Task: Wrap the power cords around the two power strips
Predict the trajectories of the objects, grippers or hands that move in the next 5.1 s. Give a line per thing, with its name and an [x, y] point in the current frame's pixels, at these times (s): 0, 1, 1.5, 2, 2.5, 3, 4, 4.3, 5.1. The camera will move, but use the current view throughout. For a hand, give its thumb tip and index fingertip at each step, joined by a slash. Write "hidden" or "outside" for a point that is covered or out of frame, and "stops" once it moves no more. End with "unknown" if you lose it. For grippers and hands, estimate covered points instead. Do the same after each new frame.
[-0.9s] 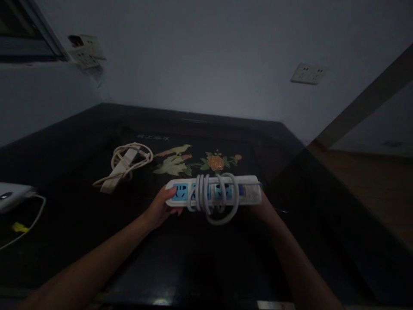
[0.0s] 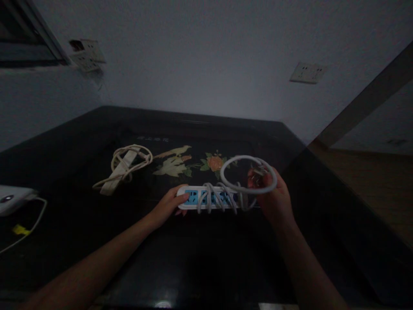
white power strip with blue sockets and grey cord: [217, 197] [193, 168] [207, 187] [218, 224] [198, 171] [201, 182] [193, 172] [205, 191] [188, 161]
left hand: [191, 194]/[191, 199] [170, 176]/[176, 182] [187, 186]/[187, 192] [186, 206]/[194, 206] [171, 177]/[177, 185] [186, 184]/[184, 188] [178, 176]/[179, 182] [193, 191]/[191, 195] [168, 172]/[173, 174]
right hand: [263, 172]/[256, 166] [233, 193]/[227, 192] [261, 181]/[247, 182] [242, 181]/[236, 178] [238, 195]/[230, 196] [269, 180]/[258, 180] [250, 188]/[241, 189] [278, 171]/[269, 169] [233, 188]/[231, 197]

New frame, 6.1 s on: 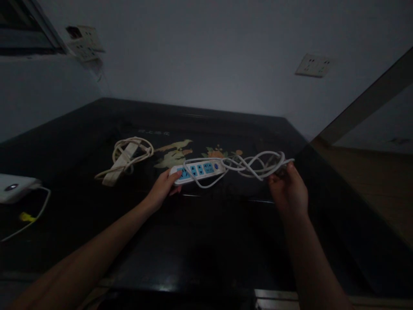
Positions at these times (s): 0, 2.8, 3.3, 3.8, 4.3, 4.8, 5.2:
white power strip with blue sockets and grey cord: [197, 171] [216, 186] [214, 181] [211, 175] [216, 182] [197, 163] [188, 158]
left hand: [183, 172]/[182, 178] [182, 181]/[183, 195] [179, 178]/[185, 193] [179, 176]/[190, 184] [183, 177]/[190, 184] [178, 171]/[182, 176] [170, 166]/[176, 172]
right hand: [287, 162]/[284, 161] [256, 168]/[252, 175] [258, 168]/[253, 171] [251, 171]/[246, 169] [232, 182]/[233, 186] [228, 185]/[228, 194] [226, 188]/[223, 194]

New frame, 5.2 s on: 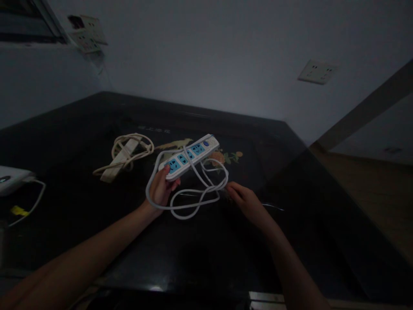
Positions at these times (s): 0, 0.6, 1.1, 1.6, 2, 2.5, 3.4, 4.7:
white power strip with blue sockets and grey cord: [190, 157] [193, 158] [193, 158] [193, 159] [187, 154] [174, 141] [167, 141] [207, 175]
left hand: [171, 164]/[177, 171] [174, 165]/[179, 171] [179, 167]/[179, 176] [178, 166]/[179, 173] [168, 163]/[173, 170] [152, 154]/[159, 157] [153, 153]/[159, 156] [182, 180]/[184, 181]
right hand: [226, 189]/[223, 194] [229, 198]/[222, 190] [221, 199]/[215, 186] [225, 193]/[223, 187] [229, 197]/[218, 186] [244, 199]/[233, 193] [278, 184]/[272, 178] [258, 169]/[259, 174]

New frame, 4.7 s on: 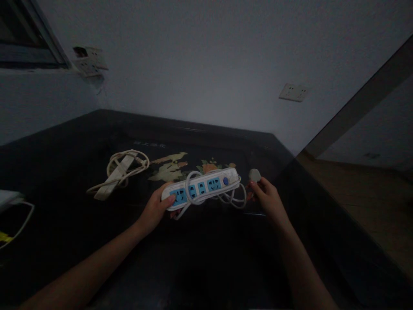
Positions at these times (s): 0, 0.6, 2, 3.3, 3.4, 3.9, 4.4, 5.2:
white power strip with blue sockets and grey cord: [201, 189] [204, 195] [202, 189] [211, 202] [210, 200] [210, 197] [211, 191] [183, 170]
left hand: [177, 195]/[179, 195] [181, 198]/[180, 199] [181, 196]/[180, 199] [182, 203]/[188, 202] [181, 203]/[185, 205] [178, 198]/[185, 207] [179, 199]/[188, 209] [169, 178]/[171, 188]
right hand: [248, 181]/[250, 185] [245, 183]/[247, 188] [247, 188]/[251, 179] [253, 197]/[242, 178] [251, 194]/[242, 178] [247, 202]/[241, 171] [219, 205]/[223, 192] [255, 204]/[257, 201]

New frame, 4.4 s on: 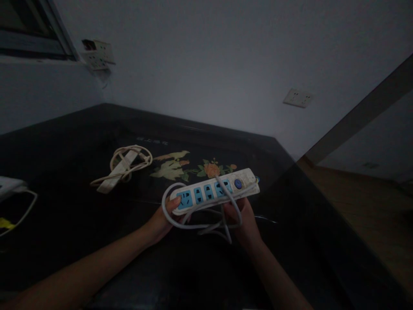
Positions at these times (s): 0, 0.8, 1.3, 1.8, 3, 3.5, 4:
white power strip with blue sockets and grey cord: [214, 190] [187, 168] [193, 173] [195, 172] [175, 159] [176, 163] [189, 167]
left hand: [184, 197]/[190, 207] [173, 176]/[174, 185] [174, 176]/[176, 189] [173, 180]/[178, 186] [156, 167]/[164, 172] [157, 168]/[161, 173] [171, 169]/[174, 168]
right hand: [222, 205]/[225, 192] [257, 206]/[258, 203] [332, 257]/[331, 256] [271, 240]/[271, 233] unknown

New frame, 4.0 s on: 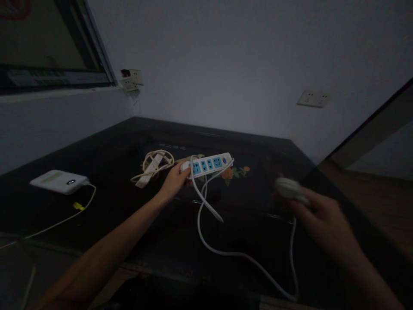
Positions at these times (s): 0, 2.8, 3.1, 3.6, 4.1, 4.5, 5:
white power strip with blue sockets and grey cord: [207, 165] [213, 171] [198, 157] [211, 176] [210, 186] [212, 199] [214, 203]
left hand: [192, 168]/[194, 168] [183, 175]/[190, 176] [181, 167]/[184, 168] [199, 186]/[199, 176] [203, 198]/[203, 188] [206, 209]/[206, 198] [207, 213]/[207, 205]
right hand: [287, 199]/[278, 197] [232, 166]/[233, 172] [234, 178]/[229, 183] [233, 184]/[228, 185] [227, 173]/[222, 173] [206, 177]/[206, 179] [191, 172]/[194, 174]

